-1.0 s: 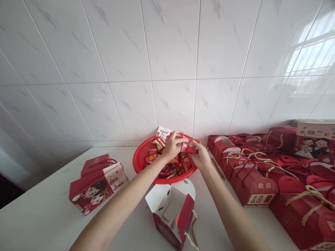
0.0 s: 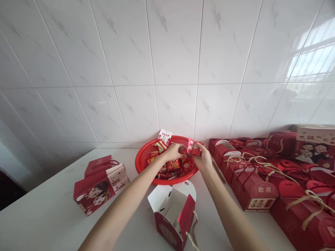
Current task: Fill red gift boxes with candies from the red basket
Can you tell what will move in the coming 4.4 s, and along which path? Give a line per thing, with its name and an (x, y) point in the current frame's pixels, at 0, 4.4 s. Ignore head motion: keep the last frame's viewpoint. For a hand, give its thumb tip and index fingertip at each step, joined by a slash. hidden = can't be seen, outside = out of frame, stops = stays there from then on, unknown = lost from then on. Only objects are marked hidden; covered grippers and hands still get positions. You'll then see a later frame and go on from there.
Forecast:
red gift box with beige rope handles: (174, 218) (181, 228)
handful of red and pink wrapped candies: (194, 148) (176, 234)
left hand: (186, 159)/(186, 155) (171, 248)/(173, 209)
right hand: (194, 141)/(198, 144) (197, 226)/(193, 205)

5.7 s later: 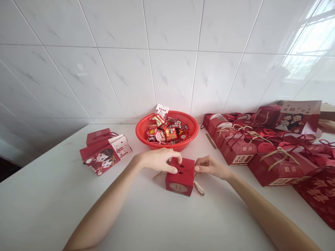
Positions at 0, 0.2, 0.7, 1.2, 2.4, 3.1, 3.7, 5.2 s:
red gift box with beige rope handles: (180, 177) (180, 177) (184, 176) (191, 169) (252, 178) (248, 175) (253, 167) (258, 172)
left hand: (176, 173)/(178, 167) (177, 173)/(178, 166) (184, 168)/(187, 160) (193, 154)/(195, 138) (184, 149)/(177, 154) (184, 152)/(178, 156) (183, 155)/(179, 157) (166, 140)/(168, 140)
right hand: (194, 169)/(196, 174) (199, 169)/(203, 172) (199, 153)/(198, 152) (183, 155)/(182, 149) (259, 148)/(262, 149) (260, 149)/(266, 152) (264, 144)/(269, 147) (192, 188)/(189, 191)

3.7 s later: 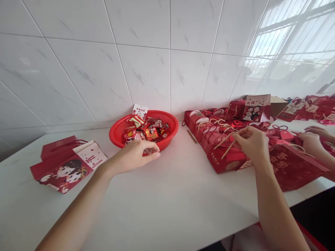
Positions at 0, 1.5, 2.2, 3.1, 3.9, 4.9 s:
red gift box with red cord handles: (59, 147) (59, 147) (44, 155) (142, 209) (167, 189) (161, 187)
left hand: (161, 154)/(157, 157) (140, 142)/(143, 141) (87, 145)/(82, 143) (133, 127)/(140, 134) (180, 157)/(180, 156) (156, 170)/(158, 169)
right hand: (232, 134)/(236, 136) (174, 185)/(171, 188) (176, 193)/(175, 200) (175, 189)/(170, 181) (188, 173)/(181, 159) (177, 184)/(172, 170)

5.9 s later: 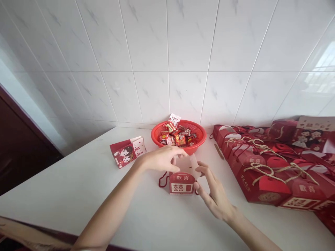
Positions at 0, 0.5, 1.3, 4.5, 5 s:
red gift box with red cord handles: (183, 179) (180, 176) (177, 172) stops
left hand: (177, 170)/(187, 158) (176, 183)/(177, 159) (179, 184)/(169, 168) (179, 150)/(189, 146) (181, 147)/(188, 145)
right hand: (196, 181)/(193, 173) (197, 173)/(201, 179) (188, 172)/(192, 162) unknown

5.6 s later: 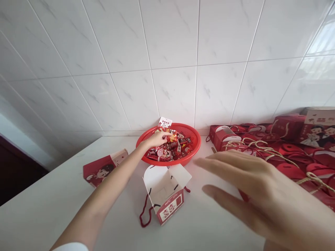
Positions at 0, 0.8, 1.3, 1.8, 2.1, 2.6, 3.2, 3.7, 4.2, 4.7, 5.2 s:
handful of red and white wrapped candies: hidden hidden hidden hidden hidden hidden (166, 140) (165, 138) (168, 136) (195, 134) (194, 136)
left hand: (166, 140)/(173, 136) (171, 158)/(178, 154) (154, 144)/(161, 146) (170, 164)/(168, 161) (167, 163)/(169, 161) (164, 151)/(164, 149) (164, 142)/(164, 138) (165, 139)/(164, 138) (168, 134)/(170, 134) (187, 130)/(187, 135) (176, 149)/(179, 141)
right hand: (211, 183)/(191, 167) (213, 173)/(198, 157) (204, 169)/(194, 155) (202, 171)/(191, 158) (202, 171)/(193, 158) (205, 171)/(195, 155) (200, 165)/(192, 153) (197, 163)/(190, 154) (189, 152)/(185, 141) (190, 136)/(191, 136) (190, 134)/(191, 136)

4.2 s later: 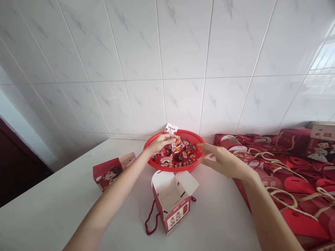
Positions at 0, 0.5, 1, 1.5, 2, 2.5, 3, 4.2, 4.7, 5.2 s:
handful of red and white wrapped candies: (176, 142) (204, 141) (202, 143) (205, 145) (203, 144) (202, 144) (203, 144) (190, 148) (177, 169) (169, 204)
orange-red snack packet: hidden hidden hidden hidden hidden hidden hidden (176, 153) (159, 156) (161, 158)
left hand: (177, 140)/(178, 140) (195, 137)/(194, 142) (181, 155)/(185, 147) (188, 150)/(191, 146) (196, 146)/(203, 141) unknown
right hand: (199, 158)/(194, 147) (200, 143)/(199, 143) (198, 141)/(199, 143) (203, 140)/(206, 141) (201, 138)/(202, 138) (200, 137)/(203, 141) (200, 137)/(202, 141) (186, 145)/(184, 143) (166, 176)/(179, 176) (171, 175)/(168, 175)

